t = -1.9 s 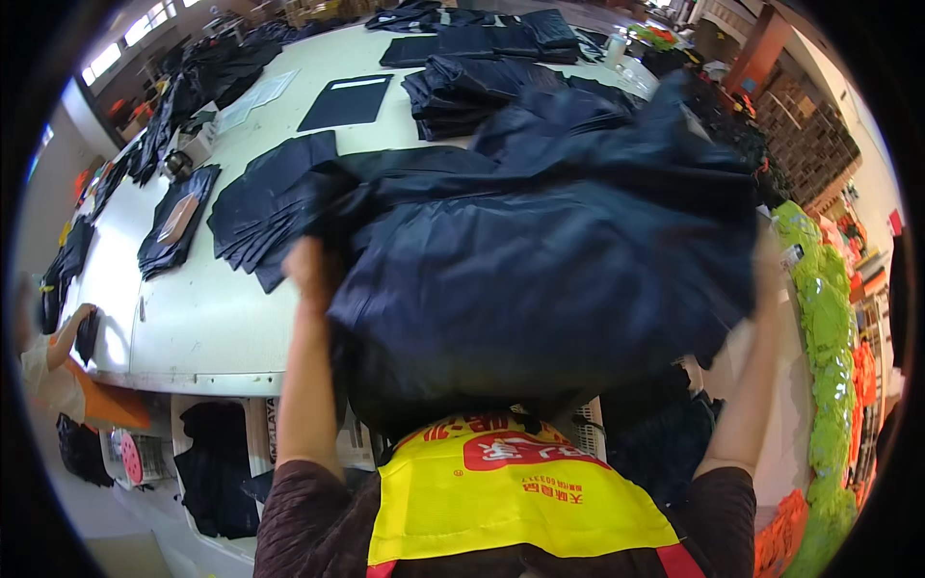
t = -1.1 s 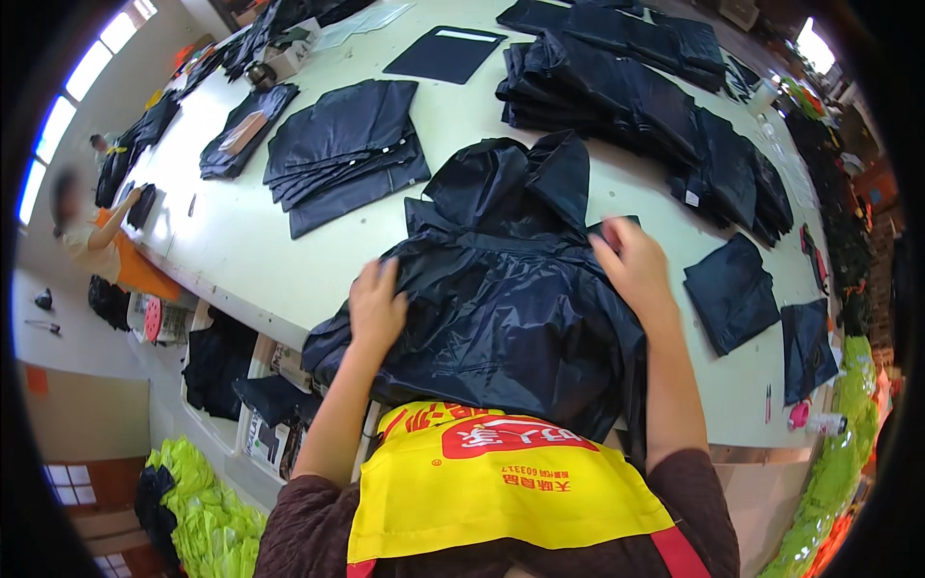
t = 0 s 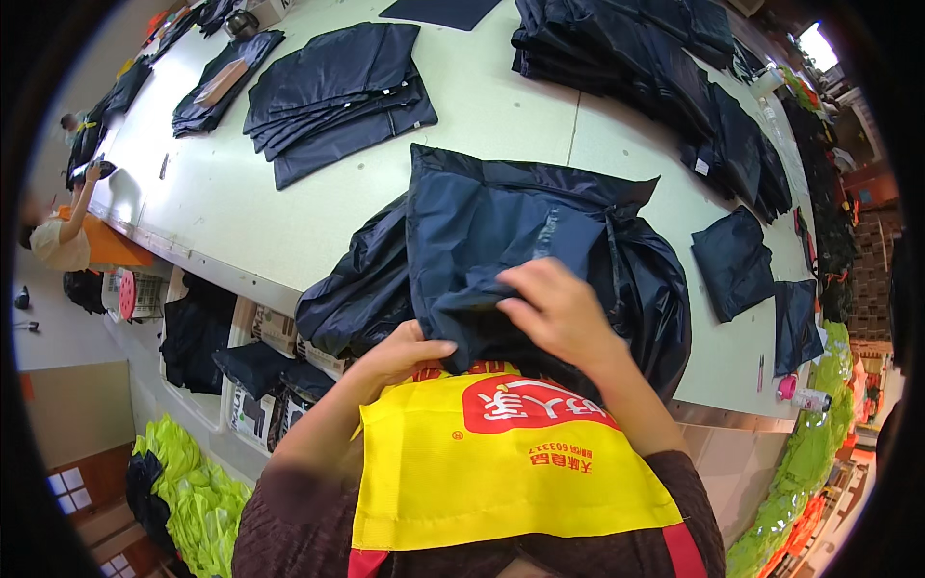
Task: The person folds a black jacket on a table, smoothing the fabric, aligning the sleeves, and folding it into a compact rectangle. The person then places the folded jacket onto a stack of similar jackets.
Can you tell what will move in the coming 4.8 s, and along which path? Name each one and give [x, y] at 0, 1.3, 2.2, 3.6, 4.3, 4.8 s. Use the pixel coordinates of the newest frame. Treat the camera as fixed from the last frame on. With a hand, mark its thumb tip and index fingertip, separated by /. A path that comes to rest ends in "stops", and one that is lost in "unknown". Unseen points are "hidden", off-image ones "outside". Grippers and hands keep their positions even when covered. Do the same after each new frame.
black hooded jacket: [499, 275] [531, 288] [542, 275] [488, 270] [565, 287] [544, 275]
left hand: [449, 346]/[461, 331] [432, 248]/[423, 234] [566, 329]/[583, 301] [413, 202]/[416, 187] [429, 205]/[436, 191] [459, 199]/[445, 187]
right hand: [513, 311]/[514, 282] [655, 292]/[667, 288] [662, 282]/[697, 277] [513, 286]/[517, 255] [742, 328]/[748, 325] [746, 376]/[750, 375]

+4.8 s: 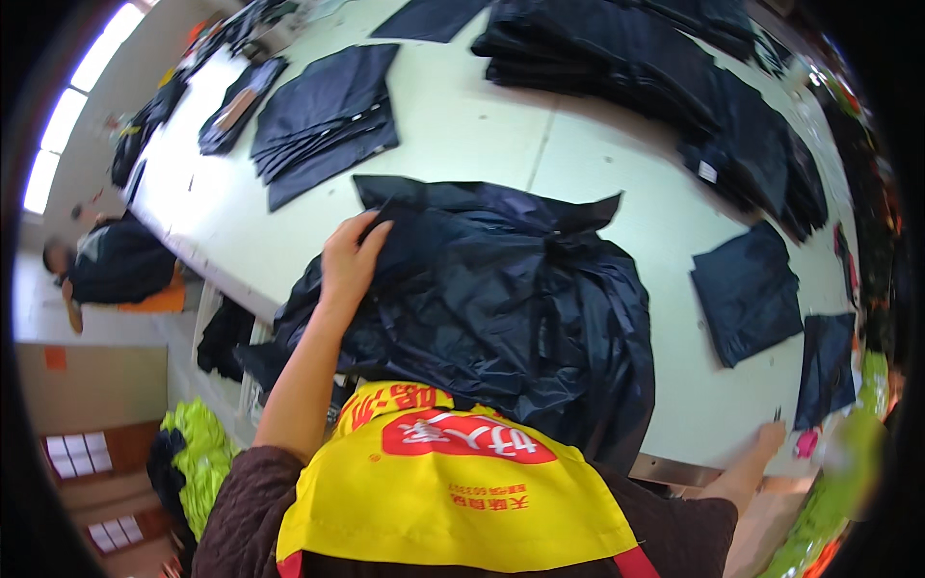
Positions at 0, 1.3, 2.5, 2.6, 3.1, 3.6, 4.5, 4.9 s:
black hooded jacket: [484, 303] [420, 287] [474, 294] [471, 297] stops
small pink thread snips: [778, 418] [420, 205] [726, 406] stops
left hand: [386, 227]/[378, 216] [400, 227]/[401, 212] [487, 297]/[485, 260] [480, 290]/[481, 260] [466, 268]/[473, 239] [456, 284]/[456, 270] [470, 296]/[470, 292] [475, 287]/[473, 281]
right hand: [774, 426]/[780, 424] [441, 209]/[455, 225] [501, 279]/[514, 246] [512, 279]/[521, 247] [485, 314]/[495, 259] [520, 280]/[538, 286] [495, 299]/[494, 292] [494, 302]/[494, 286]

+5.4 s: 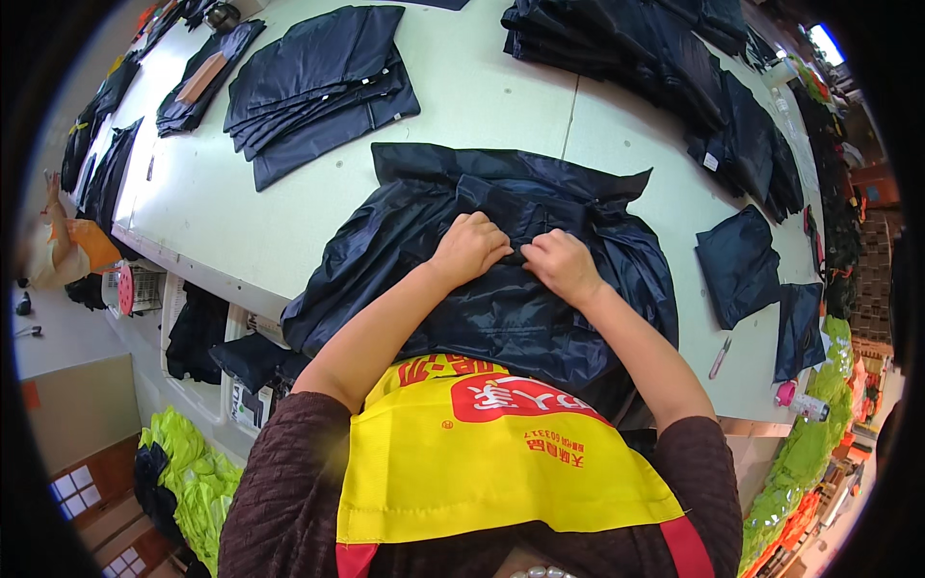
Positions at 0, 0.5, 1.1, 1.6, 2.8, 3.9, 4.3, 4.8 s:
black hooded jacket: [499, 267] [492, 267] [497, 261] [492, 261] [504, 259] [519, 267] [525, 265] [512, 269]
left hand: [508, 255]/[503, 246] [509, 237]/[495, 231] [507, 207]/[508, 194] [508, 210]/[512, 186] [530, 165]/[532, 160] [571, 182]/[566, 180] [583, 200]/[587, 183] [601, 193]/[601, 189]
right hand: [528, 267]/[528, 253] [530, 248]/[527, 228] [527, 212]/[531, 198] [510, 175]/[512, 167] [578, 173]/[585, 171] [592, 174]/[591, 172] [614, 184]/[609, 175] [613, 197]/[616, 196]

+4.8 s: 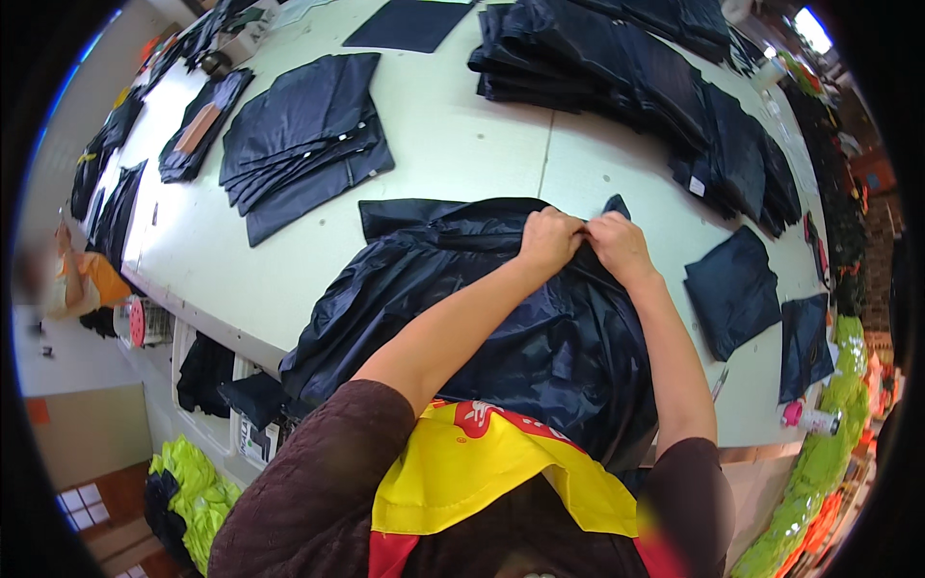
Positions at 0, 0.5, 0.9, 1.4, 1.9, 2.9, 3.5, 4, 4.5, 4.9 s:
black hooded jacket: [491, 318] [474, 312] [469, 317] [488, 337] [477, 436] [470, 258] [452, 307] [478, 291] [480, 300] [471, 310]
left hand: [579, 234]/[579, 229] [557, 214]/[553, 216] [402, 222]/[380, 204] [352, 327]/[336, 314] [251, 449]/[251, 388] [281, 330]/[268, 305] [311, 351]/[336, 342] [370, 360]/[384, 360] [436, 402]/[441, 380] [411, 389]/[427, 384]
right hand: [591, 238]/[594, 237] [593, 227]/[600, 229] [604, 224]/[609, 216] [610, 362]/[657, 327] [670, 489]/[663, 430] [637, 367]/[643, 354] [456, 393]/[454, 345] [448, 367]/[460, 372] [443, 369]/[437, 364] [460, 374]/[457, 353]

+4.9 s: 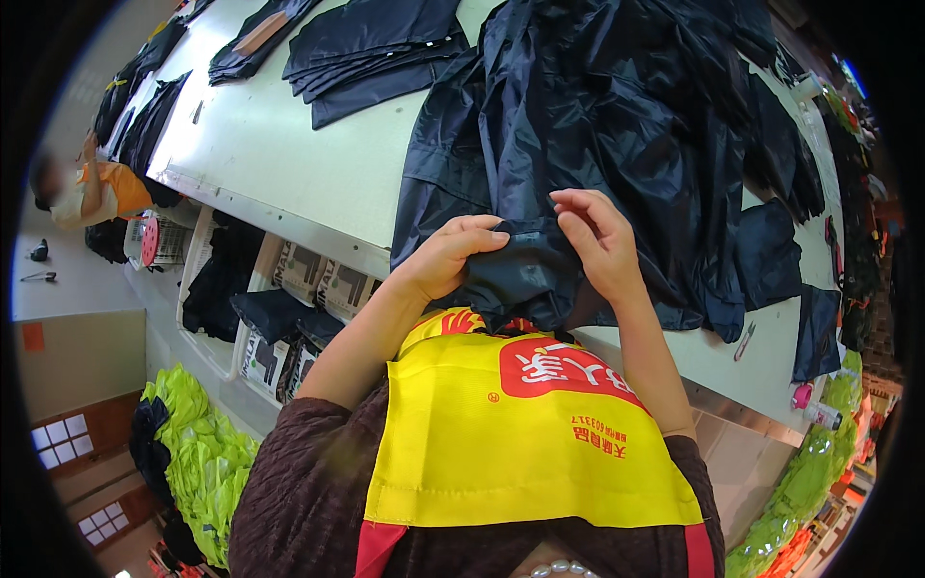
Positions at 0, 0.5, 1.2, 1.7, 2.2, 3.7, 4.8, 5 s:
black hooded jacket: [578, 159] [591, 162] [601, 166] [594, 166] [589, 157] [573, 160] stops
small pink thread snips: [744, 341] [744, 341] [744, 341] [744, 340] [779, 310] [575, 233] [593, 201] [576, 224]
left hand: [501, 236]/[516, 235] [518, 234]/[536, 234] [533, 230]/[551, 245] [524, 224]/[538, 236] [526, 220]/[538, 234] [517, 212]/[523, 245] [521, 220]/[526, 244] [524, 220]/[531, 242]
right hand: [560, 219]/[554, 204] [551, 270]/[561, 259] [569, 266]/[577, 265] [746, 336]/[750, 350] [781, 323]/[771, 303] [587, 242]/[584, 236] [571, 234]/[565, 219] [546, 247]/[546, 224]

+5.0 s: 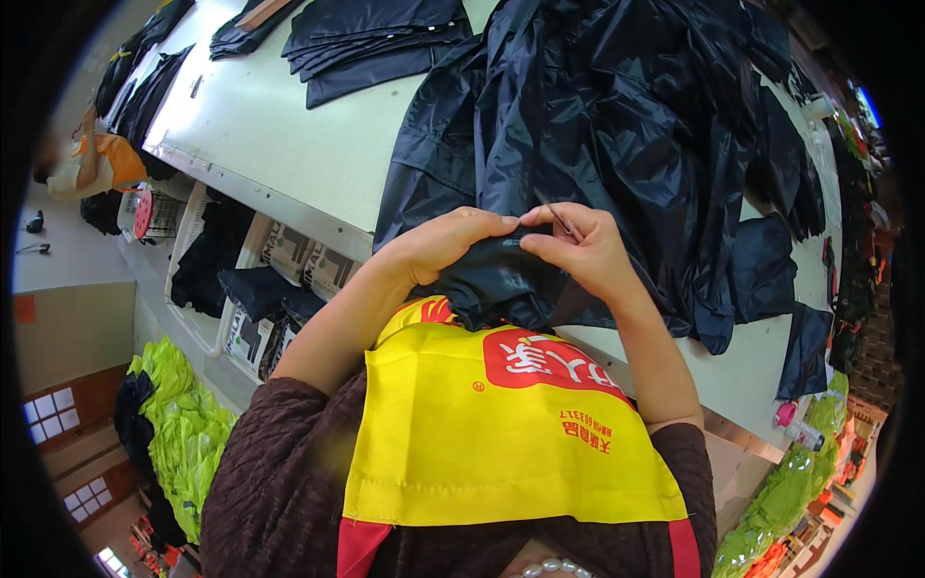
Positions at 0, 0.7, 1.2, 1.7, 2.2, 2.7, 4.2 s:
small pink thread snips: [564, 223] [620, 239] [575, 234] [571, 236] [572, 237] [599, 214] [568, 242]
left hand: [510, 215]/[516, 238] [517, 213]/[522, 231] [518, 216]/[523, 234] [521, 218]/[526, 237] [524, 222]/[530, 241] [518, 220]/[528, 237] [516, 237]/[531, 239]
right hand: [530, 244]/[532, 221] [598, 257]/[601, 238] [572, 248]/[587, 241] [566, 252]/[581, 243] [567, 253]/[588, 248] [573, 236]/[567, 237] [572, 249]/[577, 253]

